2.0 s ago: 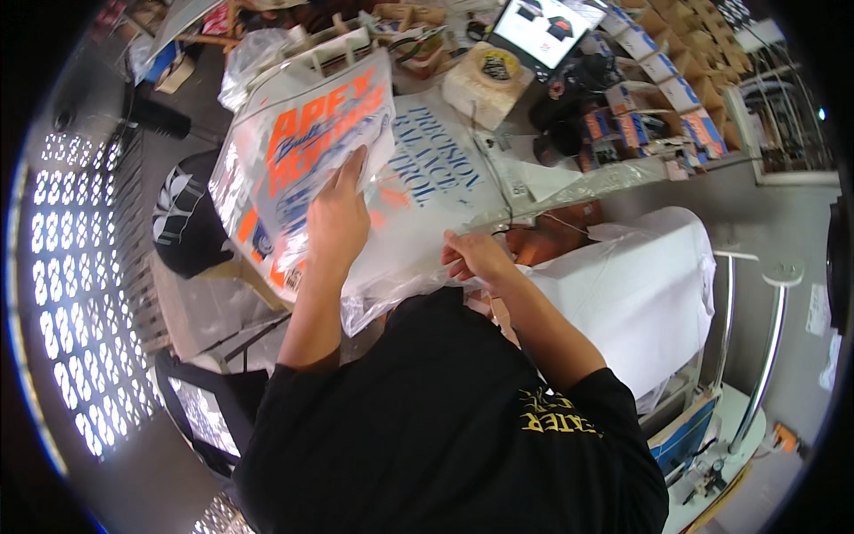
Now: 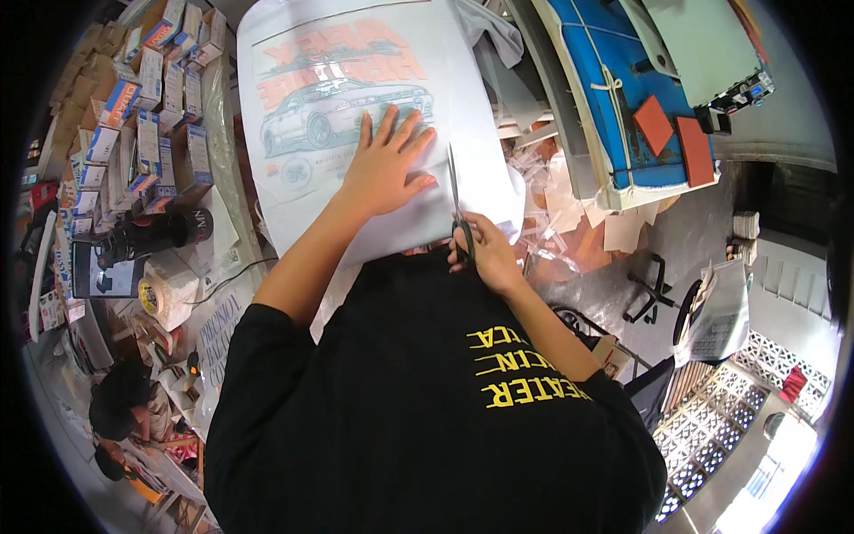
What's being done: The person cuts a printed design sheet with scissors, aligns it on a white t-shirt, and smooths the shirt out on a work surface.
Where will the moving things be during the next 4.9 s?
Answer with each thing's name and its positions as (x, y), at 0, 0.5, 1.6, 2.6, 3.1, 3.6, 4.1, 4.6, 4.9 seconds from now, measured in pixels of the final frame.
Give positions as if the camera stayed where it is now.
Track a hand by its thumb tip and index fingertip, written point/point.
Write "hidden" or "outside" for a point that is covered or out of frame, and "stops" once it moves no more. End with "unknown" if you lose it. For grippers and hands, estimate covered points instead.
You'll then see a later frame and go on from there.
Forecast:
Apex Heritage car transfer sheet: (347, 109) (352, 115) (350, 131) (364, 128) (344, 97) (347, 106) (351, 111) (351, 120) (351, 125)
black-handled scissors: (459, 214) (456, 205) (458, 166) (499, 102) (465, 211) (467, 223) (456, 212) (458, 188) (460, 170)
left hand: (429, 174)/(430, 130) (424, 173)/(437, 161) (430, 187)/(444, 174) (386, 169)/(352, 144) (396, 149)/(399, 113) (432, 168)/(437, 150) (434, 170)/(441, 158) (440, 176)/(448, 167) (442, 183)/(450, 172)
right hand: (454, 233)/(454, 219) (450, 217)/(452, 211) (456, 181)/(450, 179) (488, 100)/(493, 102) (463, 228)/(460, 219) (467, 240)/(464, 230) (449, 225)/(451, 218) (450, 201)/(451, 202) (453, 184)/(453, 182)

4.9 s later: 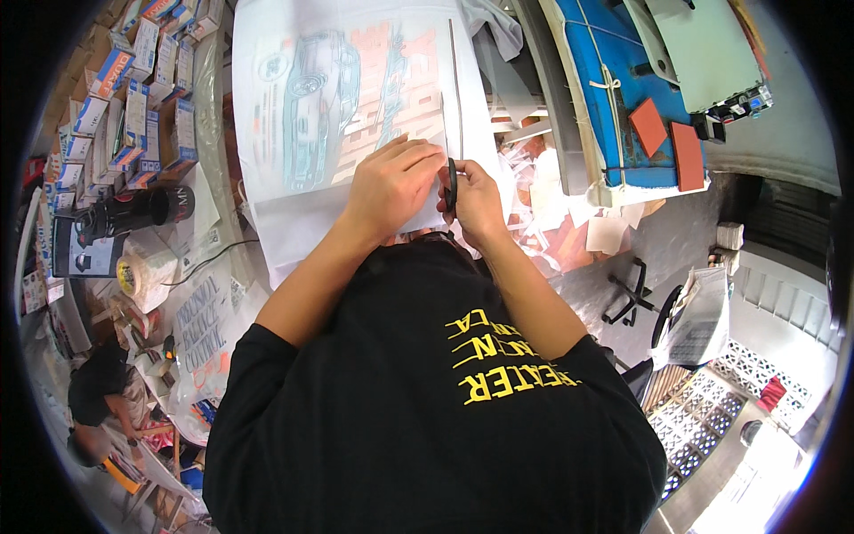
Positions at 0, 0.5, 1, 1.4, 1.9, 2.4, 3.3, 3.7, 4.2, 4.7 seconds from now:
Apex Heritage car transfer sheet: (343, 104) (339, 114) (334, 131) (340, 104) (329, 80) (329, 84) (333, 98) (335, 109) (327, 114) (335, 129)
black-handled scissors: (450, 158) (450, 134) (446, 91) (503, 118) (437, 199) (435, 200) (441, 144) (443, 114) (455, 94) (548, 116)
left hand: (431, 168)/(440, 158) (428, 183)/(439, 170) (424, 213)/(429, 193) (350, 143)/(326, 110) (405, 158)/(413, 129) (413, 153)/(421, 139) (425, 161)/(432, 152) (421, 178)/(430, 170) (398, 222)/(390, 164) (277, 193)/(287, 177)
right hand: (442, 171)/(441, 170) (451, 148)/(442, 147) (446, 103)/(440, 104) (495, 128)/(493, 126) (432, 214)/(432, 205) (426, 213)/(432, 206) (442, 158)/(433, 158) (443, 125)/(434, 125) (453, 102)/(454, 101) (545, 141)/(555, 115)

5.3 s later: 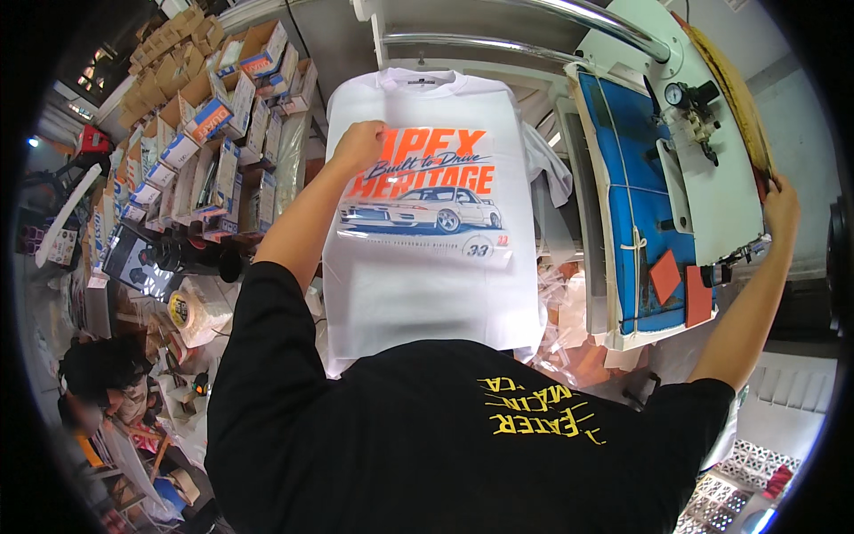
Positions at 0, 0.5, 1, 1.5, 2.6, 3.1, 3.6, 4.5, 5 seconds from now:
left hand: (379, 135)/(382, 127) (372, 270)/(366, 235) (381, 267)/(367, 234) (380, 271)/(366, 237) (361, 278)/(362, 264) stops
right hand: (773, 178)/(773, 168) (482, 265)/(491, 237) (482, 256)/(493, 228) (483, 258)/(494, 230) (497, 274)/(501, 254) stops

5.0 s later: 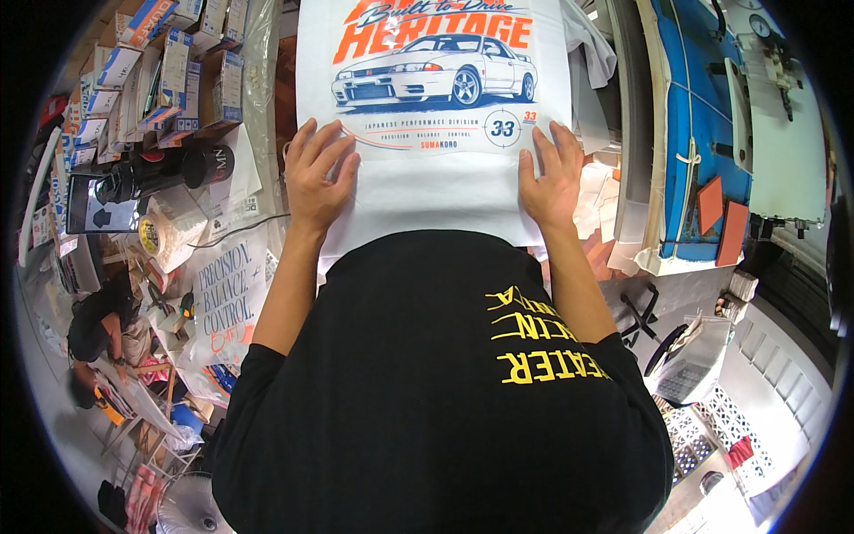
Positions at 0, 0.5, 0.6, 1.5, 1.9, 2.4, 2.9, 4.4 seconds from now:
white t-shirt: (435, 84) (435, 84) (435, 84) (417, 79) (443, 70) (445, 70) (422, 76) (437, 71)
left hand: (349, 158)/(350, 140) (349, 158)/(348, 140) (349, 157)/(348, 141) (253, 119)/(249, 99) (242, 119)/(243, 97) (247, 108)/(248, 84) (251, 107)/(252, 77) (225, 76)/(259, 52)
right hand: (526, 154)/(537, 133) (526, 154)/(536, 132) (527, 154)/(536, 132) (609, 120)/(615, 108) (601, 124)/(620, 104) (606, 122)/(621, 107) (601, 99)/(602, 84) (625, 62)/(596, 42)

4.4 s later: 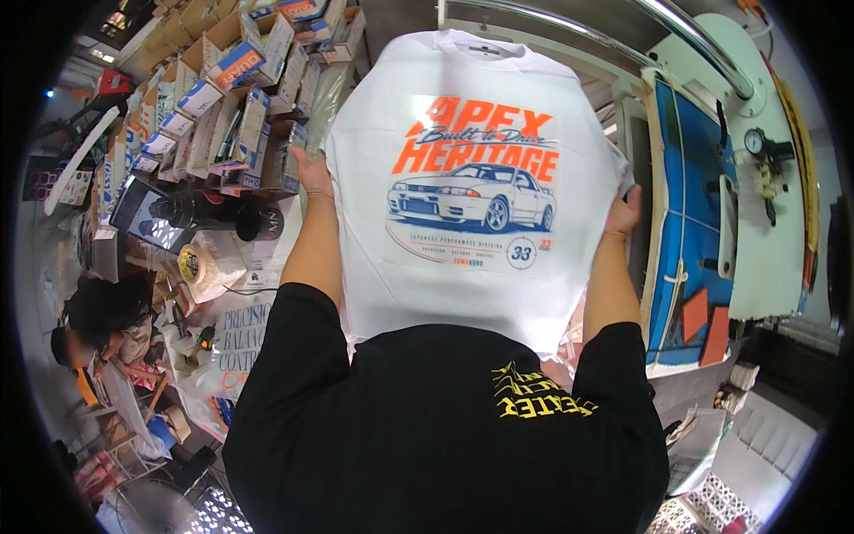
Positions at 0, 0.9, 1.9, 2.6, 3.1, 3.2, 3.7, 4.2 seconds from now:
white t-shirt: (472, 192) (469, 190) (468, 236) (468, 260) stops
blue and white heat press head: (721, 220) (721, 220) (721, 220) (715, 238) (692, 248) (675, 243) (566, 261) (464, 255)
left hand: (289, 147)/(320, 131) (249, 137)/(281, 116) (329, 269)/(335, 267) (391, 277)/(397, 261) (391, 275)/(396, 259) (388, 275)/(392, 260) (356, 252)/(361, 240) (309, 311)/(308, 302)
right hand: (632, 183)/(609, 163) (635, 174)/(628, 159) (573, 297)/(578, 289) (732, 287)/(750, 294) (704, 294)/(731, 300) (686, 295)/(715, 297) (588, 311)/(701, 305) (477, 299)/(590, 290)

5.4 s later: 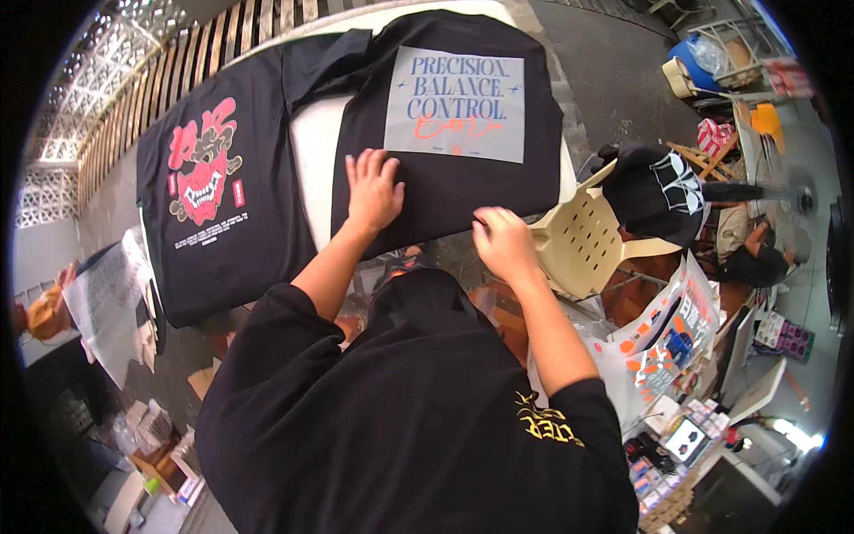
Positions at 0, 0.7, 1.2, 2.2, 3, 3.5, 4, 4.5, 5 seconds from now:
black t-shirt with blue and orange prints: (447, 133) (447, 133) (447, 133) (402, 116) (493, 199) (531, 364) (435, 500) (376, 526) outside
translucent Precision Balance Control carrier film: (455, 104) (454, 95) (469, 103) (538, 416) (574, 386) (566, 398) (566, 398) (566, 398) hidden
left hand: (400, 189)/(398, 167) (396, 194)/(388, 165) (395, 195)/(387, 166) (366, 17)/(364, 9) (593, 165)/(578, 125) (506, 413)/(518, 411) (457, 499)/(463, 509) (439, 533)/outside outside
right hand: (479, 226)/(480, 218) (430, 135)/(431, 131) (484, 100)/(485, 95) (492, 436)/(489, 436) (587, 399)/(584, 402) (533, 414)/(528, 407) outside outside outside

